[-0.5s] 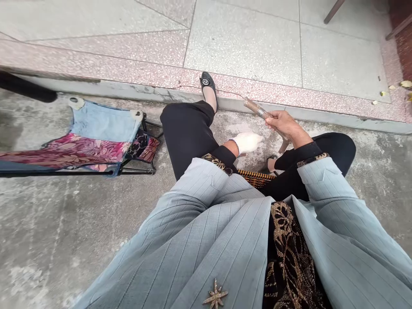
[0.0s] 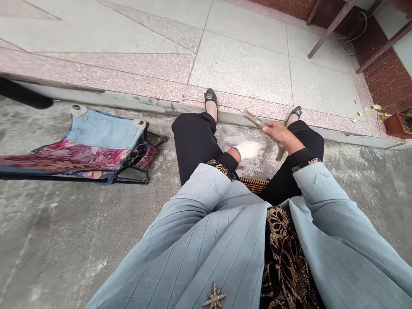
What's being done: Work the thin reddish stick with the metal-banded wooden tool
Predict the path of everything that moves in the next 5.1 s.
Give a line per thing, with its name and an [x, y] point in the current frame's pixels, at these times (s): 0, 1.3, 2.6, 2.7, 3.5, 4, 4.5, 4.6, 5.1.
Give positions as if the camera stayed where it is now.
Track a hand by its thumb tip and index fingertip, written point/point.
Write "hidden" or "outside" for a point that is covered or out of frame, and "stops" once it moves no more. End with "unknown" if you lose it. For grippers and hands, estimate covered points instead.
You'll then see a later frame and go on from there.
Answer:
metal-banded wooden tool: hidden [259, 117] [266, 107] [268, 102] [262, 119] [260, 125] [264, 123] [266, 114] [259, 135]
thin reddish stick: hidden [228, 149] [229, 151] [230, 151] [235, 153] [238, 155] [237, 158] [237, 159] [238, 154]
left hand: [253, 140]/[251, 139] [248, 130]/[248, 132] [244, 122]/[248, 128] [246, 128]/[251, 131] [245, 125]/[245, 130] [250, 141]/[252, 144] [243, 130]/[243, 133] [246, 134]/[247, 137] [248, 130]/[247, 131]

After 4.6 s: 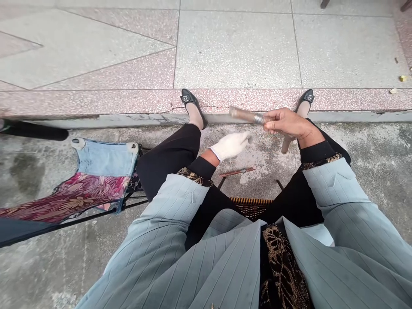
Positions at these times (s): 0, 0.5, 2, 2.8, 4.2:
metal-banded wooden tool: [263, 120] [261, 138] [258, 119] [254, 138] [253, 159]
thin reddish stick: [238, 172] [236, 169] [233, 164] [235, 168] [234, 172]
right hand: [261, 127]/[263, 126] [265, 142]/[264, 141] [254, 125]/[260, 127] [258, 150]/[249, 146] [260, 163]/[255, 164]

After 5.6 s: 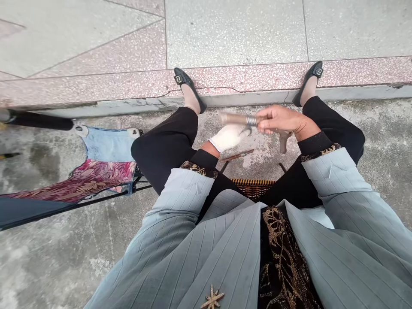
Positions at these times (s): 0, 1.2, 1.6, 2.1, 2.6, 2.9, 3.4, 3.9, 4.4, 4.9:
metal-banded wooden tool: [256, 122] [257, 104] [260, 118] [255, 149] [258, 108] [256, 142] [256, 112] [256, 130] [262, 97] [260, 132]
right hand: [253, 129]/[254, 129] [253, 108]/[256, 114] [263, 123]/[265, 122] [260, 153]/[260, 154] [257, 114]/[259, 114] [261, 145]/[259, 146] [256, 121]/[255, 122] [258, 134]/[261, 131] [256, 101]/[258, 108] [263, 135]/[264, 134]

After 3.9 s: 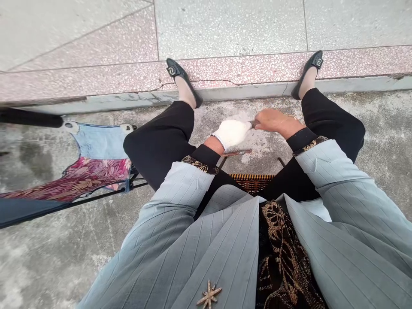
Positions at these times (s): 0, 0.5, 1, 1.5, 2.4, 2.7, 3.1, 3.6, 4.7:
metal-banded wooden tool: [254, 124] [259, 88] [258, 126] [255, 96] [261, 86] [264, 87] [257, 121] [260, 97] [257, 105]
left hand: [247, 131]/[246, 129] [249, 126]/[249, 129] [247, 128]/[245, 127] [251, 128]/[249, 130] [248, 126]/[249, 129] [250, 130]/[252, 131] [243, 127]/[245, 126] [243, 124]/[246, 126] [240, 135]/[245, 139]
right hand: [256, 128]/[259, 125] [254, 93]/[256, 101] [261, 129]/[262, 128] [248, 97]/[252, 104] [256, 91]/[260, 100] [256, 89]/[261, 96] [260, 126]/[261, 125] [256, 106]/[256, 108] [254, 112]/[255, 114]

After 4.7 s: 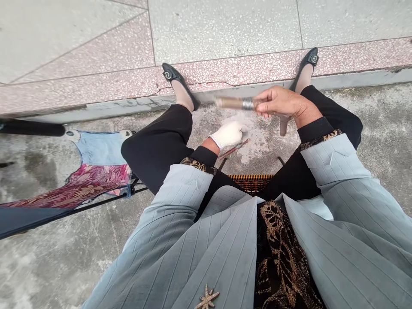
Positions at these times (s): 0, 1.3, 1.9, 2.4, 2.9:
metal-banded wooden tool: [252, 105] [250, 101] [250, 142] [251, 98] [253, 95]
right hand: [250, 112]/[251, 114] [249, 108]/[249, 108] [257, 145]/[253, 144] [251, 105]/[252, 103] [249, 106]/[249, 108]

